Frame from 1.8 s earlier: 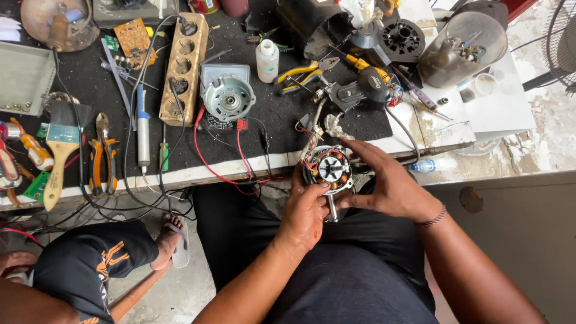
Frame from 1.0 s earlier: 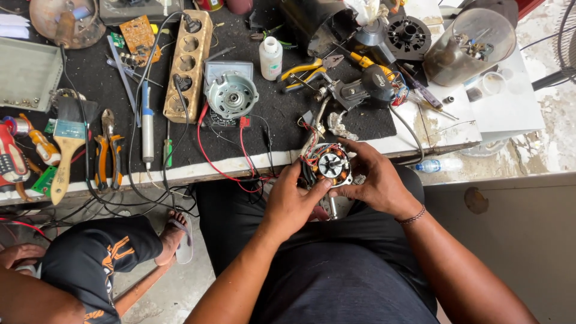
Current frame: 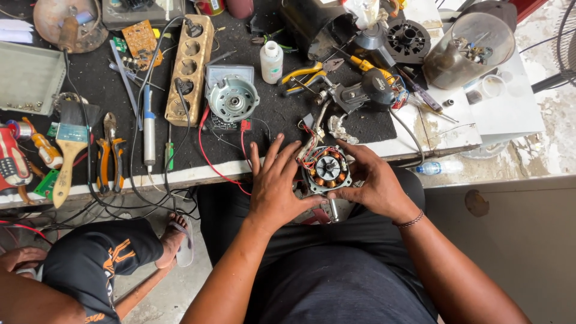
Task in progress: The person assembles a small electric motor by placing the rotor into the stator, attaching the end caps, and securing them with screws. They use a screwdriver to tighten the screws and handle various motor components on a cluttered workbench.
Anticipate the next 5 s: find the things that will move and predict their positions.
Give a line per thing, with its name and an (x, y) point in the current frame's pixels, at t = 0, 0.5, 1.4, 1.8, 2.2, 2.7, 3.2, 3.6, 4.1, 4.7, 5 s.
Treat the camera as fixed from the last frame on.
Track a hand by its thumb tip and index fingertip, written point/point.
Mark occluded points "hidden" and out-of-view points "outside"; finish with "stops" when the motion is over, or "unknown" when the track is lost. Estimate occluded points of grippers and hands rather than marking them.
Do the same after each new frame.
crumpled dirty white tissue: (339, 129) (339, 129) (339, 129) (339, 129) (339, 129) (339, 129) (339, 129) (339, 129) (340, 134) (382, 137) (370, 136)
right hand: (329, 197)/(340, 138) (328, 198)/(340, 139) (328, 196)/(340, 138) (328, 197)/(339, 140) (327, 196)/(339, 139) (327, 196)/(339, 139) (325, 199)/(338, 141) (340, 191)/(347, 141) (342, 147)/(335, 124) (386, 142)/(389, 136) (374, 141)/(376, 132)

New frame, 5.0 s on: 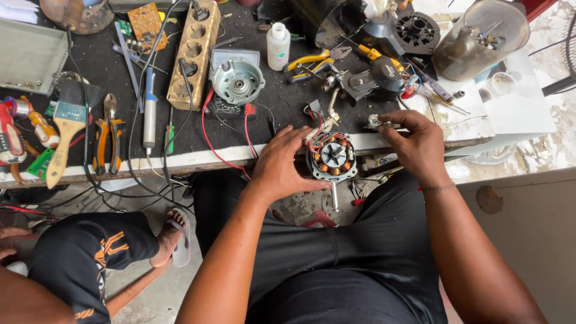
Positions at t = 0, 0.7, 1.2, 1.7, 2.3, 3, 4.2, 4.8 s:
crumpled dirty white tissue: (379, 122) (367, 120) (368, 121) (362, 117) stops
screwdriver with translucent purple handle: (435, 86) (435, 86) (435, 86) (435, 86) (428, 78) outside (279, 16) outside
right hand: (383, 127)/(386, 117) (372, 126)/(371, 119) (377, 119)/(382, 109) (374, 123)/(368, 108) (436, 88)/(431, 78) outside (270, 25)/(271, 8) outside

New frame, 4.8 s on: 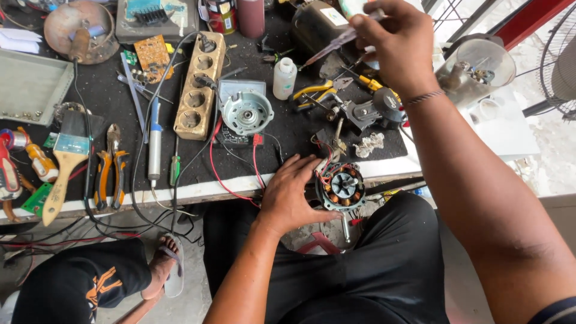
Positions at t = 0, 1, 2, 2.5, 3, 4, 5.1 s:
screwdriver with translucent purple handle: (342, 40) (405, 158) (410, 176) (424, 178) (342, 39) (290, 39) (341, 51)
right hand: (355, 18)/(363, 15) (414, 148)/(418, 138) (419, 176)/(427, 158) (428, 186)/(438, 166) (353, 25)/(367, 16) (280, 46)/(282, 28) (360, 33)/(371, 46)

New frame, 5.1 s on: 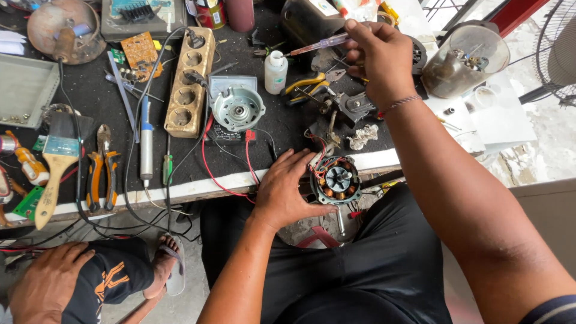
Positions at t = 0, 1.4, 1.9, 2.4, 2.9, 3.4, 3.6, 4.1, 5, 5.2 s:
screwdriver with translucent purple handle: (329, 41) (397, 157) (390, 158) (388, 160) (389, 162) (388, 162) (390, 161) (448, 138) (450, 114) (443, 107)
left hand: (334, 212)/(315, 151) (337, 196)/(312, 164) (337, 197)/(315, 159) (337, 197)/(315, 157) (337, 196)/(315, 160) (338, 197)/(316, 163) (339, 197)/(315, 166) (337, 203)/(318, 152) (331, 207)/(317, 148) (334, 212)/(317, 153)
right hand: (348, 22)/(360, 36) (407, 154)/(418, 141) (398, 157)/(407, 146) (396, 162)/(405, 149) (396, 163)/(406, 152) (397, 164)/(405, 152) (400, 162)/(408, 151) (476, 137)/(479, 129) (451, 124)/(464, 122) (440, 114)/(452, 111)

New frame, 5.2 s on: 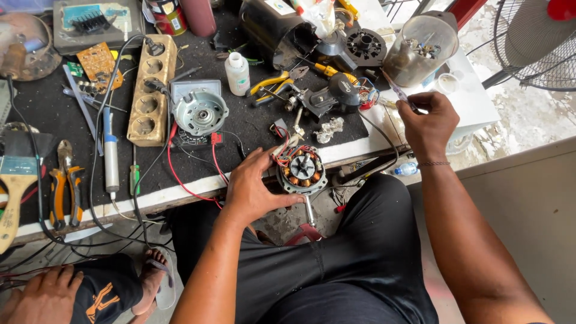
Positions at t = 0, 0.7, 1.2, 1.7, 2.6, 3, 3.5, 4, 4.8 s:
silver motor end cap: (201, 112) (201, 112) (201, 112) (201, 112) (247, 82) (375, 136) (381, 156) (359, 154) (303, 159)
screwdriver with translucent purple handle: (400, 95) (395, 100) (387, 102) stops
right hand: (401, 102)/(411, 98) (393, 105)/(402, 101) (390, 89)/(396, 83) (208, 140)/(207, 85) (258, 115)/(238, 43) (407, 168)/(361, 103) (423, 164)/(383, 134) (393, 162)/(359, 143) (295, 189)/(309, 121)

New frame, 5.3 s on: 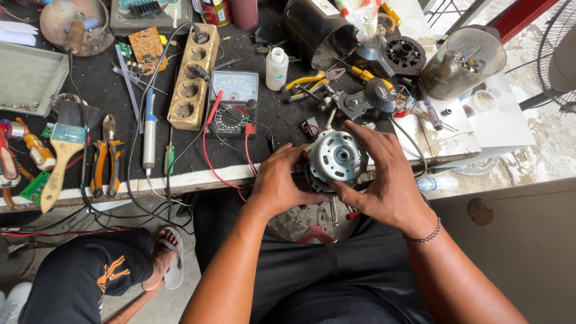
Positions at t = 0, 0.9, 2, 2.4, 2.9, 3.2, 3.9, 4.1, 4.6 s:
electric motor body with copper windings and rotor: (324, 177) (324, 178) (326, 176) (325, 175) (328, 174) (329, 176) (340, 186) (342, 188) (340, 192)
silver motor end cap: (338, 157) (338, 157) (337, 162) (335, 162) (337, 162) (337, 165) (350, 175) (350, 178) (342, 186)
left hand: (331, 203)/(315, 147) (330, 204)/(314, 148) (328, 203)/(312, 147) (329, 205)/(313, 147) (327, 204)/(313, 148) (328, 204)/(312, 148) (345, 208)/(320, 151) (356, 221)/(325, 153) (363, 196)/(329, 169)
right hand: (332, 185)/(348, 122) (322, 179)/(349, 118) (322, 184)/(336, 121) (330, 188)/(329, 135) (335, 191)/(367, 128) (334, 202)/(354, 158) (370, 197)/(357, 159) (371, 203)/(363, 162) (360, 215)/(363, 172)

